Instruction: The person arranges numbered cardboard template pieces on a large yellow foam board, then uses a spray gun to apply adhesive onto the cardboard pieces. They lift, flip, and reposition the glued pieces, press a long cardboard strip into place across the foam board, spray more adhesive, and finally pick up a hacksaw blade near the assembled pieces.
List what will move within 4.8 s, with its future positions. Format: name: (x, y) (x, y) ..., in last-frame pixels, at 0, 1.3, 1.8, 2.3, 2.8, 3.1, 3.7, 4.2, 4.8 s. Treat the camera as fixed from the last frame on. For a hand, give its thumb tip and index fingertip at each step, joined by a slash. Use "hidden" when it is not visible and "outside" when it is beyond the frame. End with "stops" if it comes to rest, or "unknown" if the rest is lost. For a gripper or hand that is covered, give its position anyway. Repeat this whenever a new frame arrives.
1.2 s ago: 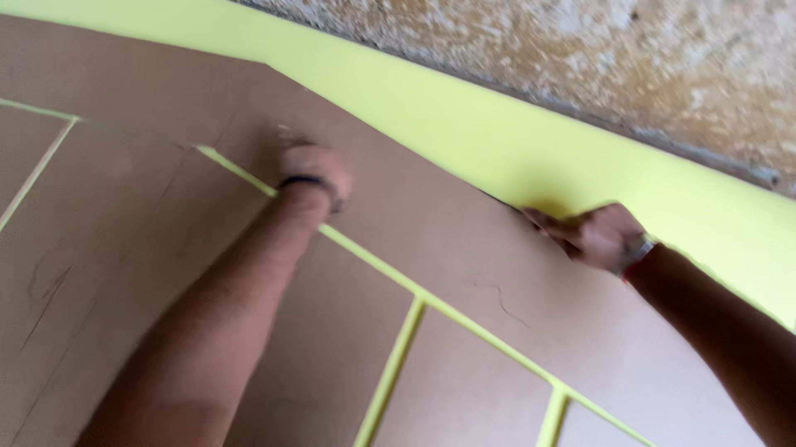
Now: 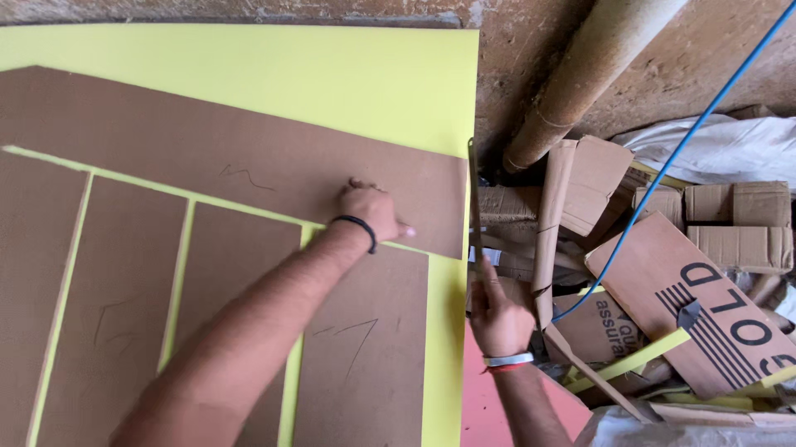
flat steel cutting blade: (475, 217) (469, 250) (475, 300) (516, 270) (351, 277) (146, 284) (24, 259) outside outside
left hand: (401, 234)/(367, 195) (418, 241)/(391, 202) (419, 241)/(389, 200) (421, 231)/(391, 184) (212, 337)/(207, 315) (61, 371)/(59, 354) outside outside outside
right hand: (480, 286)/(491, 258) (462, 300)/(468, 270) (486, 333)/(485, 318) (508, 339)/(520, 321) (370, 355)/(377, 341) (180, 356)/(196, 343) (51, 303)/(61, 296) outside outside

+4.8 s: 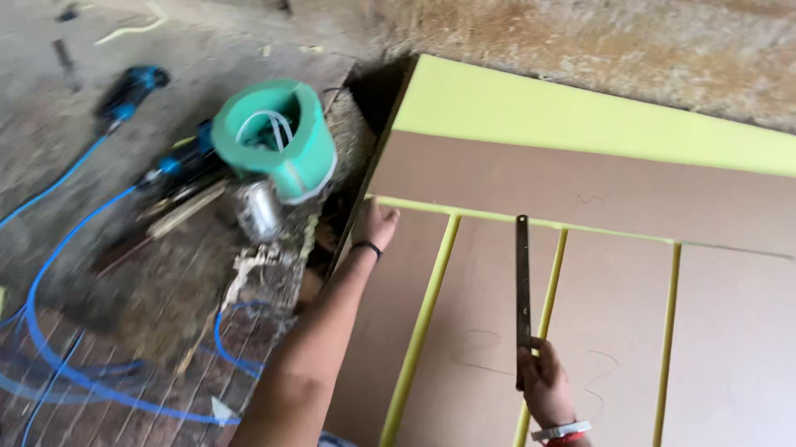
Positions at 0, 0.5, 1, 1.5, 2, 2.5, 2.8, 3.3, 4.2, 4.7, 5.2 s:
flat steel cutting blade: (524, 302) (555, 320) (457, 147) (421, 143) (506, 143) (628, 163) (749, 179) outside (592, 309) (572, 338) outside
long angled foam-backed cardboard strip: (609, 194) (645, 199) (618, 228) (618, 228) (618, 228) (618, 228) (618, 228) (618, 228) (603, 202) (644, 175) outside
left hand: (401, 209)/(377, 190) (404, 170)/(390, 174) (471, 207)/(436, 159) (460, 207)/(426, 157) (424, 195)/(395, 146) (595, 227)/(558, 198) (589, 227)/(551, 198) (578, 228)/(539, 200) (384, 175)/(357, 168) (380, 113)/(385, 119) (379, 16)/(414, 28)
right hand: (524, 351)/(524, 346) (536, 369)/(538, 365) (505, 155)/(505, 156) (475, 147)/(464, 140) (539, 149)/(523, 139) (670, 168)/(647, 157) outside/(766, 172) outside (582, 362)/(579, 357) (534, 391)/(537, 384) outside

